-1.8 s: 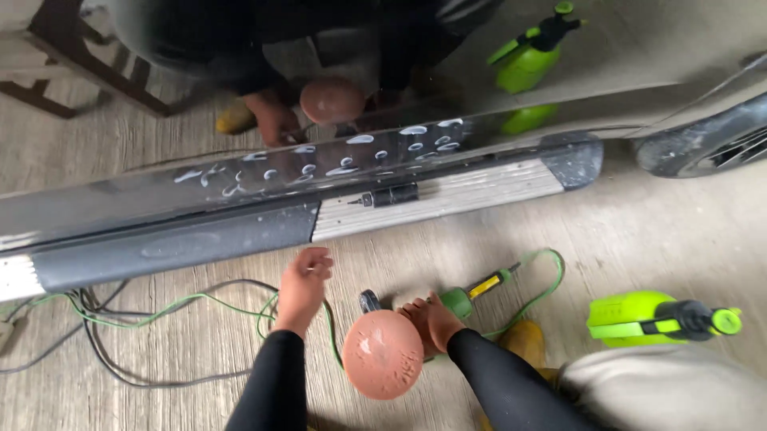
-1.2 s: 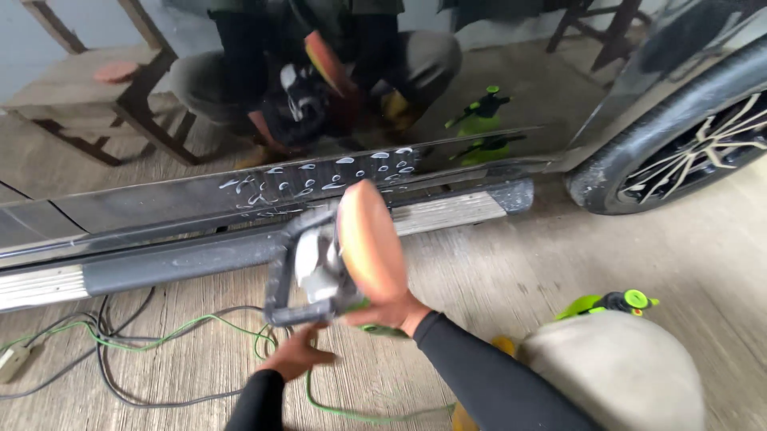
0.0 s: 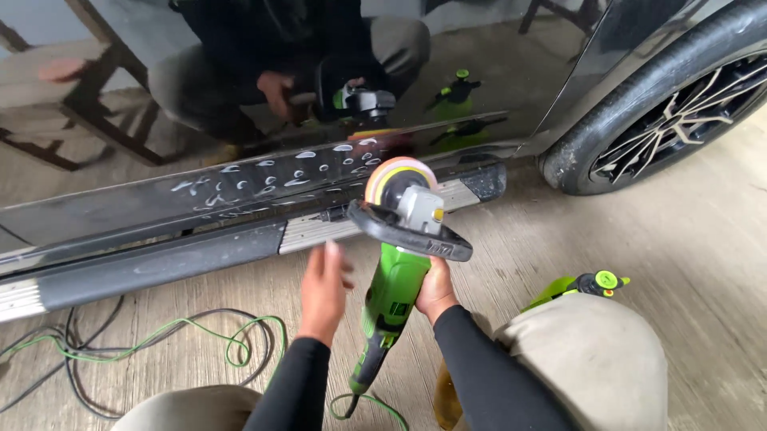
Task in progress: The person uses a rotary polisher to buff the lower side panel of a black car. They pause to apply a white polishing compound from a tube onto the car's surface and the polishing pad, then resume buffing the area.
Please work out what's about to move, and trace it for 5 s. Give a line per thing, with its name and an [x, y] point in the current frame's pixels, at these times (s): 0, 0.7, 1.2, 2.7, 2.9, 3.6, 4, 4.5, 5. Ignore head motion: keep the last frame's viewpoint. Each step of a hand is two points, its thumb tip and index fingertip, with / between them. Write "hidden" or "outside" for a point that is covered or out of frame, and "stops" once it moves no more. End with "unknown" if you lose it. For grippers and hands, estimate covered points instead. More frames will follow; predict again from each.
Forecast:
green rotary polisher with orange pad: [405, 245] [409, 222] [395, 226] [321, 241] [303, 245] [235, 263] [233, 261] [271, 248] [320, 241]
left hand: [333, 244]/[341, 252] [377, 216]/[368, 213] [361, 216]/[351, 212] [269, 252]/[263, 249] [247, 260]/[241, 257] [160, 304]/[156, 303] [164, 307]/[162, 304] [215, 283]/[209, 284] [265, 260]/[256, 259]
right hand: [432, 241]/[418, 231] [432, 228]/[418, 221] [423, 228]/[415, 225] [329, 245]/[347, 221] [308, 249]/[325, 223] [226, 280]/[235, 250] [226, 274]/[232, 246] [276, 258]/[283, 231] [358, 281]/[365, 257]

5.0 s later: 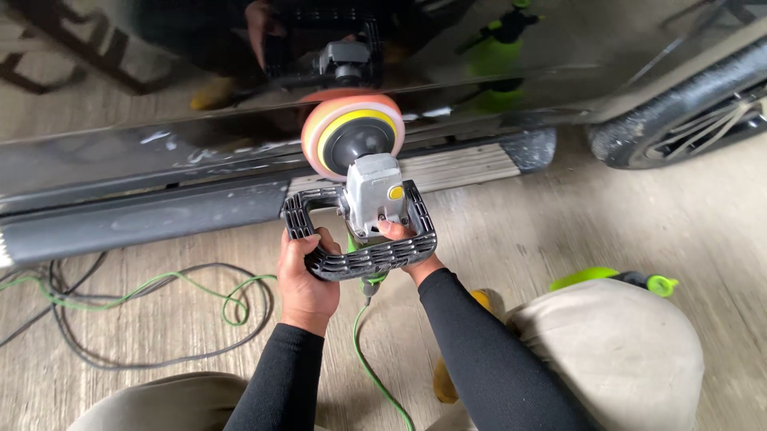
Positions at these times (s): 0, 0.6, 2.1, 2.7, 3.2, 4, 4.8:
green rotary polisher with orange pad: [372, 213] [398, 211] [369, 199] [360, 208] [336, 183] [369, 203] [371, 201]
left hand: [312, 237]/[300, 235] [347, 226]/[340, 218] [327, 232]/[342, 244] [324, 253]/[340, 262] [290, 232]/[310, 248] [328, 245]/[346, 259] [333, 244]/[347, 257]
right hand: [408, 258]/[418, 230] [376, 236]/[392, 201] [365, 209]/[351, 165] [362, 204]/[340, 178] [341, 178]/[315, 152] [375, 192]/[344, 175] [379, 195]/[352, 176]

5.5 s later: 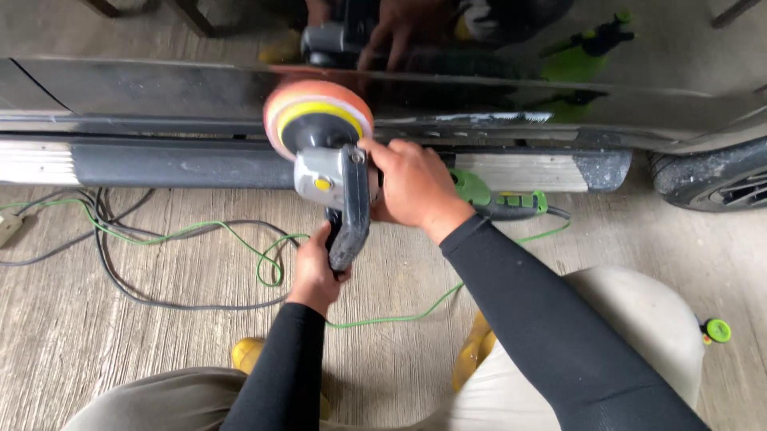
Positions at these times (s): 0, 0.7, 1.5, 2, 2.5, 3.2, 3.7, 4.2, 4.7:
green rotary polisher with orange pad: [374, 183] [391, 195] [417, 201] [439, 198] [474, 199] [496, 199] [521, 202] [505, 209] [466, 205]
left hand: [323, 215]/[333, 233] [348, 229]/[361, 247] [373, 237]/[386, 254] [391, 233]/[406, 245] [420, 232]/[432, 244] [439, 232]/[449, 244] [458, 236]/[467, 251] [452, 247]/[462, 261] [424, 240]/[435, 254]
right hand: [376, 175]/[355, 145] [388, 202]/[383, 164] [432, 193]/[406, 166] [460, 189]/[425, 159] [494, 191]/[466, 161] [513, 194]/[494, 159] [547, 187]/[523, 163] [503, 239]/[505, 174] [480, 200]/[456, 167]

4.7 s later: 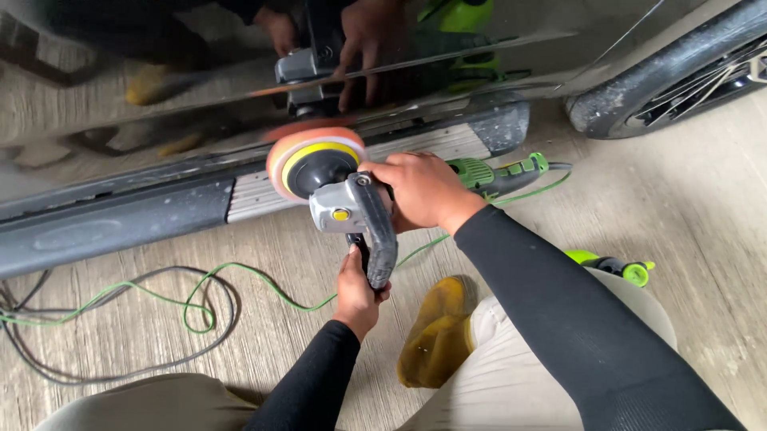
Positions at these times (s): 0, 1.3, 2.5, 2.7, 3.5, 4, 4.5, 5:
green rotary polisher with orange pad: [381, 201] [275, 230] [253, 232] [256, 228] [277, 217] [293, 217] [315, 214] [319, 215]
left hand: [353, 244]/[368, 255] [255, 290]/[269, 297] [222, 296]/[242, 301] [233, 292]/[251, 299] [261, 279]/[275, 288] [273, 277]/[288, 285] [296, 273]/[311, 283] [303, 275]/[317, 285]
right hand: [388, 195]/[357, 167] [276, 236]/[268, 212] [241, 236]/[253, 218] [252, 232]/[263, 213] [280, 217]/[284, 203] [295, 217]/[295, 205] [319, 217]/[319, 201] [326, 213]/[329, 199]

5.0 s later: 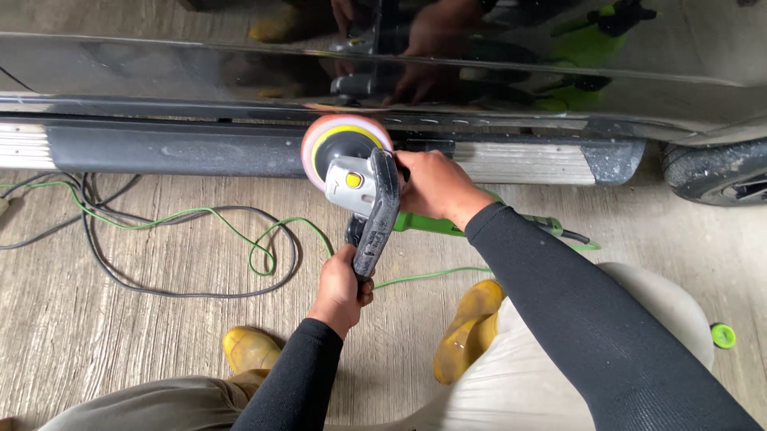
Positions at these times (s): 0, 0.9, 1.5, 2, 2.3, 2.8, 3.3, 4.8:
green rotary polisher with orange pad: [386, 195] [393, 195] [409, 195] [399, 225] [399, 223] [435, 205] [433, 200] [465, 202]
left hand: [355, 248]/[366, 261] [363, 247]/[372, 259] [373, 243]/[384, 257] [376, 297]/[386, 299] [375, 296]/[385, 297] [395, 262]/[413, 275] [391, 258]/[410, 268] [424, 254]/[436, 270]
right hand: [395, 194]/[399, 182] [403, 198]/[408, 186] [417, 198]/[420, 187] [404, 224]/[390, 196] [407, 233]/[386, 192] [453, 208]/[438, 193] [446, 203]/[436, 188] [476, 205]/[473, 192]

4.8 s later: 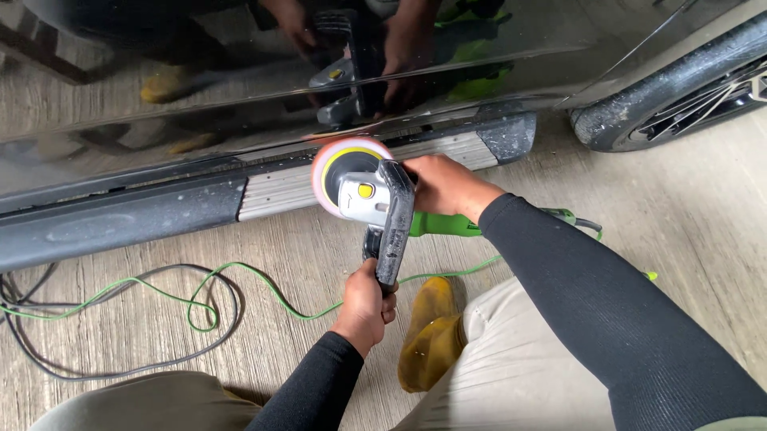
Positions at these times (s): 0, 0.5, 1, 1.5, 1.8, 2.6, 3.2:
green rotary polisher with orange pad: [398, 202] [408, 200] [425, 197] [379, 202] [360, 205] [321, 209] [277, 211]
left hand: [371, 261]/[386, 273] [383, 257]/[394, 269] [399, 253]/[410, 267] [355, 256]/[370, 271] [345, 269]/[351, 278] [292, 289]/[304, 287] [374, 308]/[370, 297]
right hand: [408, 203]/[403, 191] [420, 200]/[411, 188] [436, 196]/[427, 183] [387, 200]/[382, 186] [371, 209]/[367, 191] [337, 223]/[315, 173] [330, 290]/[316, 214]

